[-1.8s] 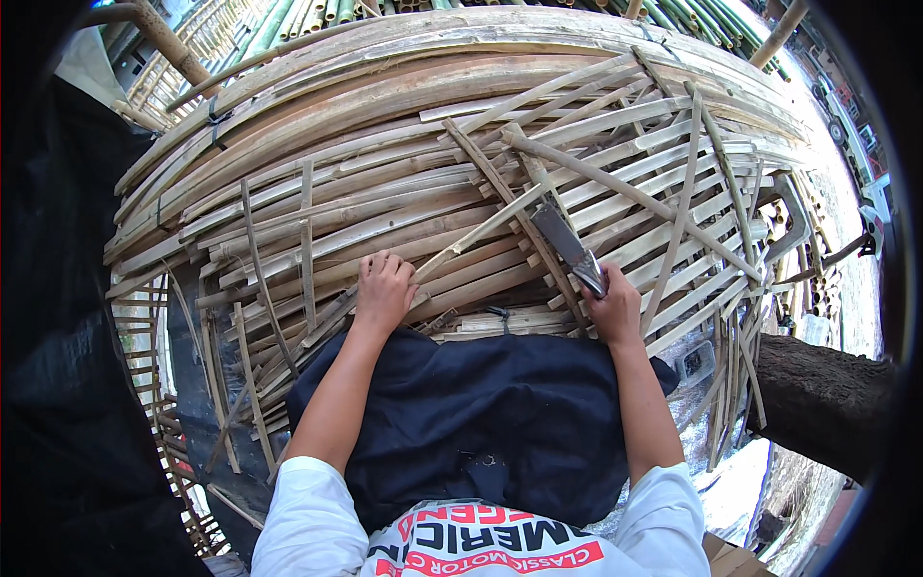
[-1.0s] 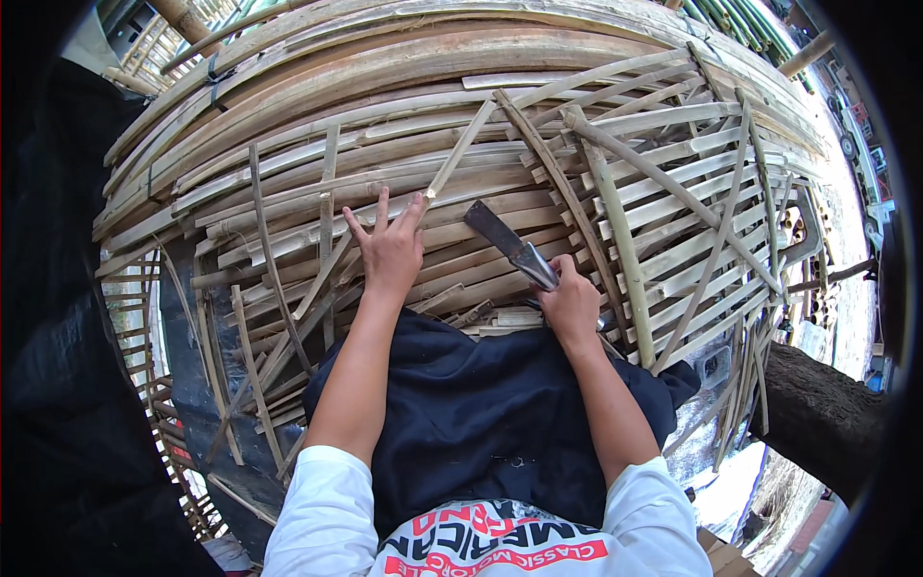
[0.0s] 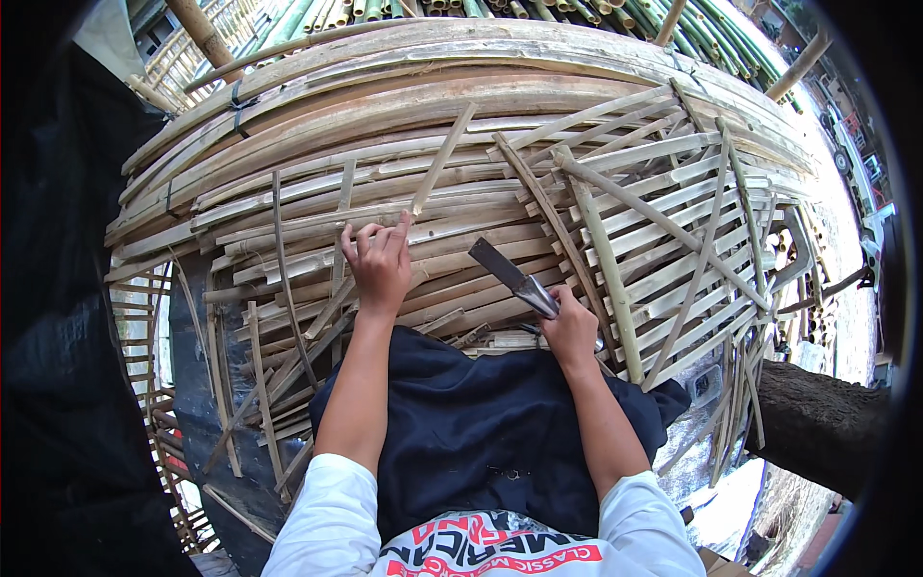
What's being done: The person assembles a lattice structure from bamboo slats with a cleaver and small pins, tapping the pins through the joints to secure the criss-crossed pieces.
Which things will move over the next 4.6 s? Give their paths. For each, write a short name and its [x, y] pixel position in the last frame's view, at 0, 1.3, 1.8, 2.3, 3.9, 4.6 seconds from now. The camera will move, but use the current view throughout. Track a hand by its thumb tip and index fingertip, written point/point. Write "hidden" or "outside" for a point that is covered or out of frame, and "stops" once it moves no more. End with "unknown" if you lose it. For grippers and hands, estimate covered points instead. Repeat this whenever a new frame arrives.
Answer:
steel cleaver: [513, 277] [674, 315] [602, 227] [487, 133] [671, 100] [604, 243]
long pale bamboo slat: [411, 216] [331, 170] [398, 148] [410, 158] [441, 123] [509, 241]
thin dark bamboo strip: hidden [710, 312] [622, 219] [520, 169] [667, 178] [623, 283]
left hand: [404, 243]/[408, 212] [315, 196]/[316, 173] [405, 155]/[396, 143] [412, 167]/[405, 156] [432, 144]/[452, 111] [517, 251]/[530, 230]
right hand: [543, 307]/[553, 296] [700, 326]/[716, 324] [633, 257]/[647, 239] [518, 167]/[528, 151] [668, 158]/[690, 144] [625, 282]/[637, 268]

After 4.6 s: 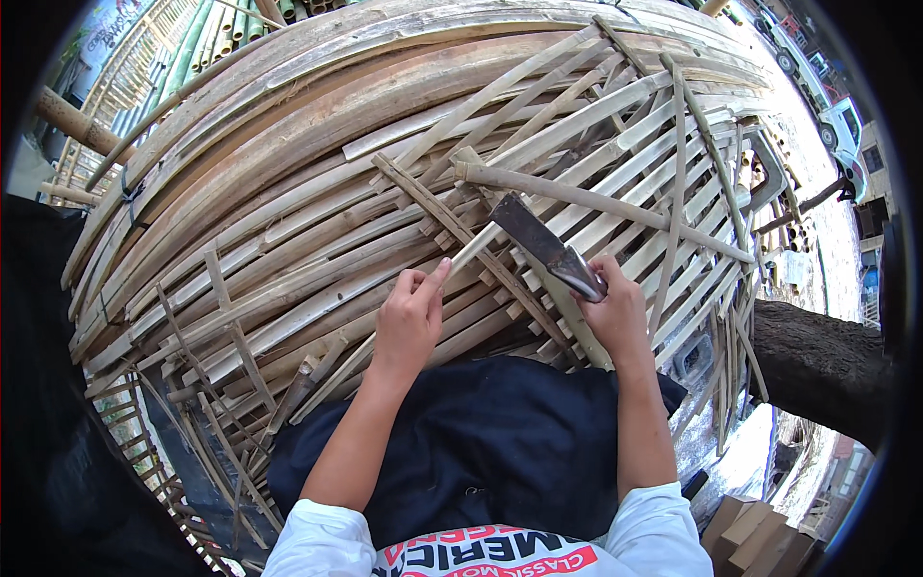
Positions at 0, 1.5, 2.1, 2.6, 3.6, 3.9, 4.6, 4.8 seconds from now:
steel cleaver: [548, 248] [568, 261] [570, 258] [567, 256] [565, 267] [566, 265] [573, 261] [583, 268]
long pale bamboo slat: [430, 283] [409, 303] [409, 300] [406, 301] [407, 304] [413, 305] [402, 310] [399, 310]
left hand: [442, 291]/[450, 262] [504, 225]/[478, 230] [528, 215]/[474, 239] [521, 219]/[467, 239] [523, 220]/[475, 231] [509, 242]/[502, 232] [507, 267]/[535, 239] [509, 264]/[536, 236]
right hand: [582, 290]/[594, 272] [580, 308]/[606, 290] [579, 304]/[603, 288] [578, 305]/[602, 286] [585, 311]/[604, 293] [584, 310]/[605, 292] [584, 310]/[608, 294] [590, 315]/[614, 300]

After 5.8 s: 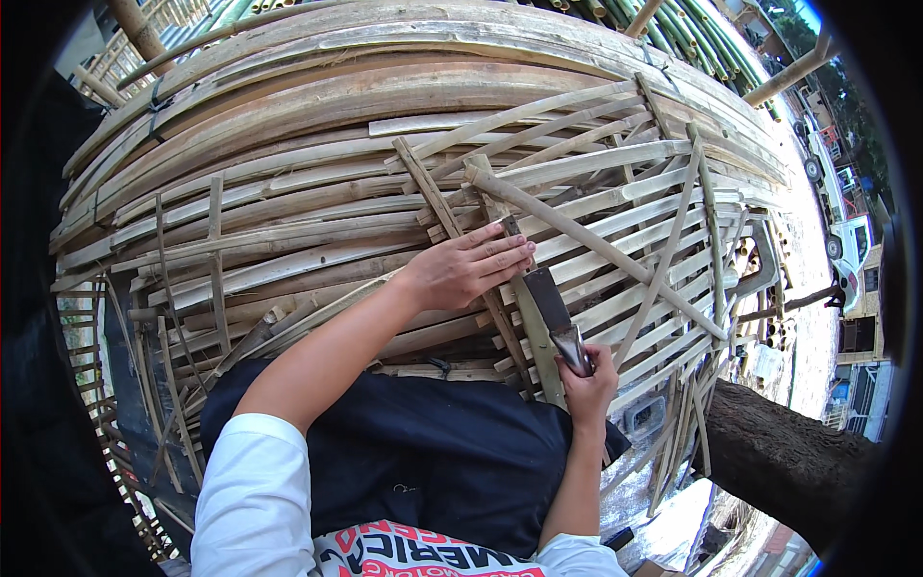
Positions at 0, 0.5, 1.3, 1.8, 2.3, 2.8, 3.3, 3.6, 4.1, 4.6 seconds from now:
steel cleaver: [555, 317] [559, 324] [567, 364] [587, 362] [563, 267] [556, 258] [547, 260] [546, 258] [562, 251] [559, 268]
left hand: [489, 277]/[530, 258] [496, 284]/[535, 262] [496, 302]/[547, 282] [497, 294]/[544, 278] [497, 296]/[540, 282] [495, 299]/[537, 282] [489, 302]/[538, 282] [490, 302]/[535, 283] [492, 301]/[537, 278] [495, 297]/[516, 292]
right hand: [560, 357]/[582, 351] [562, 363]/[584, 357] [570, 388]/[592, 384] [578, 386]/[601, 378] [576, 307]/[590, 281] [571, 300]/[584, 271] [570, 302]/[581, 270] [569, 298]/[582, 268] [574, 297]/[589, 266] [546, 325]/[569, 304]

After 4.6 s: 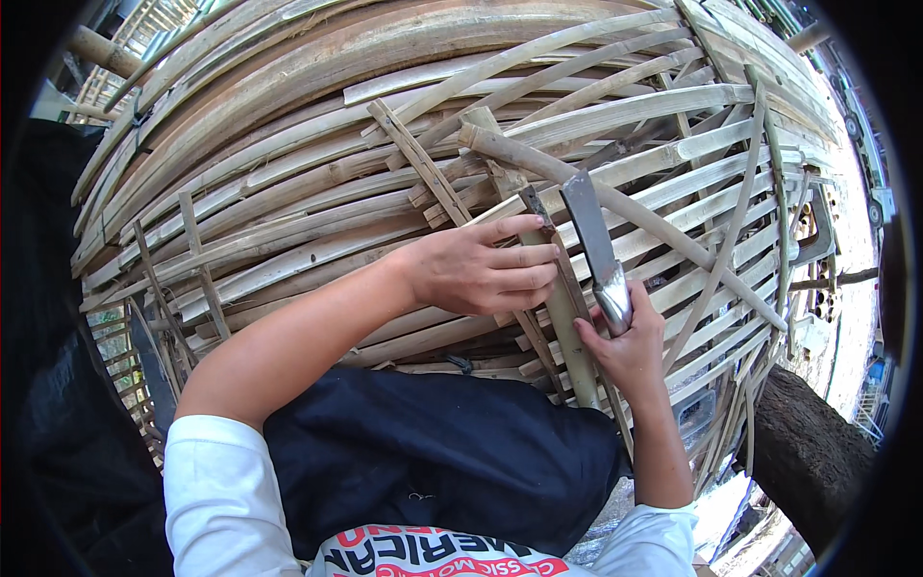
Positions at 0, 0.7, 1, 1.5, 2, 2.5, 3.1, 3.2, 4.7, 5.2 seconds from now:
steel cleaver: [597, 248] [592, 258] [601, 254] [603, 252] [589, 250] [576, 248] [609, 237] [583, 244] [585, 233] [618, 216]
left hand: [515, 291]/[542, 285] [509, 300]/[564, 281] [514, 292]/[559, 278] [516, 294]/[564, 272] [517, 295]/[570, 276] stops
right hand: [580, 321]/[609, 294] [579, 330]/[600, 299] [576, 330]/[604, 299] [577, 325]/[610, 296] [605, 304]/[626, 277] [602, 302]/[626, 270] [610, 298]/[635, 269] [606, 298]/[634, 266] [606, 289]/[639, 263] [606, 282]/[642, 257]

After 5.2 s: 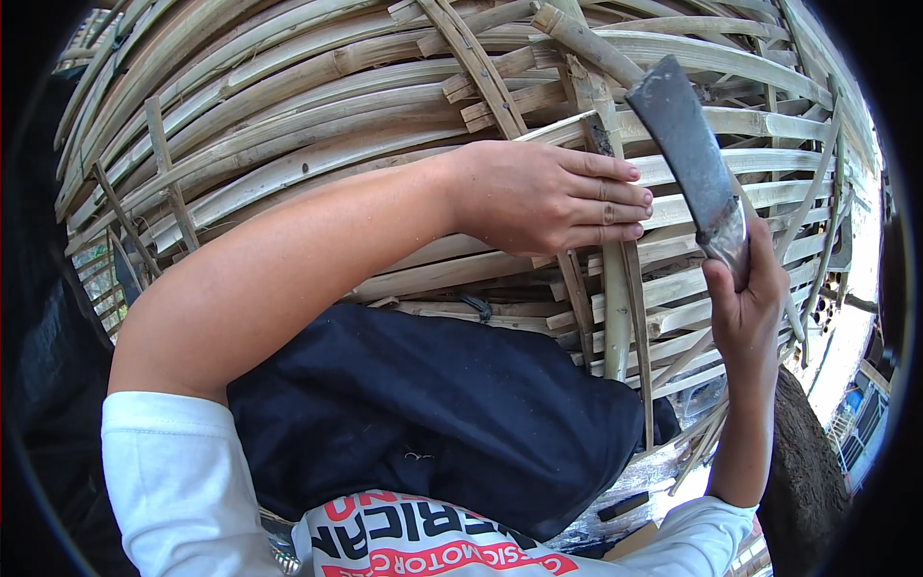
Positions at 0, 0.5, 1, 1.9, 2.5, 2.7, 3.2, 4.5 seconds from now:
steel cleaver: [699, 169] [709, 174] [602, 22] [612, 28] [674, 167] [671, 166] [661, 168] [665, 174]
long pale bamboo slat: [424, 180] [424, 180] [424, 180] [424, 180] [424, 180] [424, 180] [405, 200] [398, 205]
left hand: [555, 235]/[638, 227] [555, 235]/[639, 228] [536, 237]/[634, 224] [552, 239]/[635, 225] [571, 226]/[604, 219] [588, 151]/[575, 110] [591, 127]/[562, 115] [600, 139]/[565, 115]
right hand: [677, 242]/[714, 222] [687, 257]/[720, 232] [607, 141]/[636, 119] [597, 128]/[637, 117] [625, 247]/[655, 235] [620, 246]/[655, 235] [617, 245]/[657, 239] [620, 242]/[662, 246]

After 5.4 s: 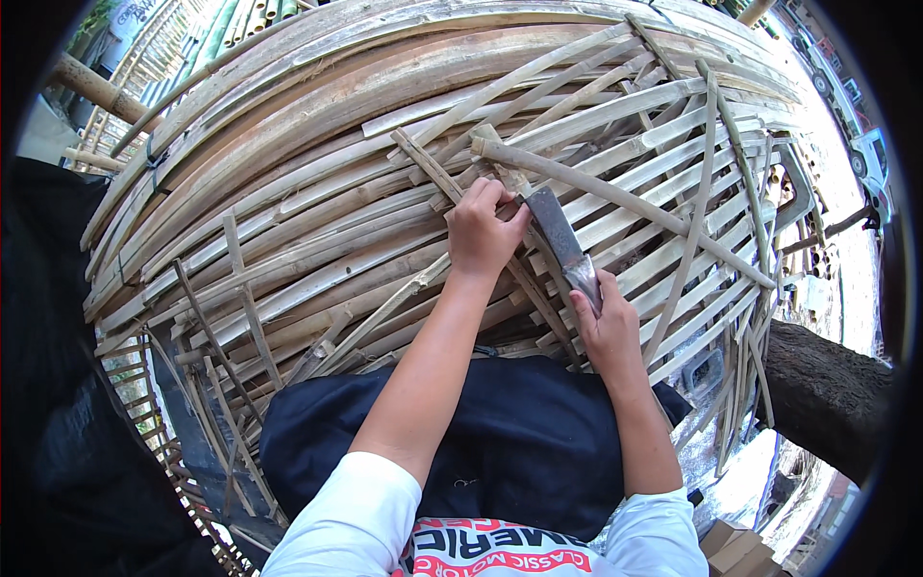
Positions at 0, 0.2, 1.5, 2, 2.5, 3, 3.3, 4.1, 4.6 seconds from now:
steel cleaver: [564, 247] [566, 245] [563, 237] [569, 242] [568, 234] [570, 237] [582, 230] [601, 236] [596, 235]
thin dark bamboo strip: [567, 288] [565, 286] [571, 275] stops
right hand: [573, 292]/[591, 275] [577, 290]/[592, 273] [577, 281]/[595, 256] [581, 285]/[599, 259] [583, 278]/[601, 249] [585, 282]/[602, 255] [592, 281]/[611, 248] [592, 293]/[614, 274] [590, 291]/[613, 272]

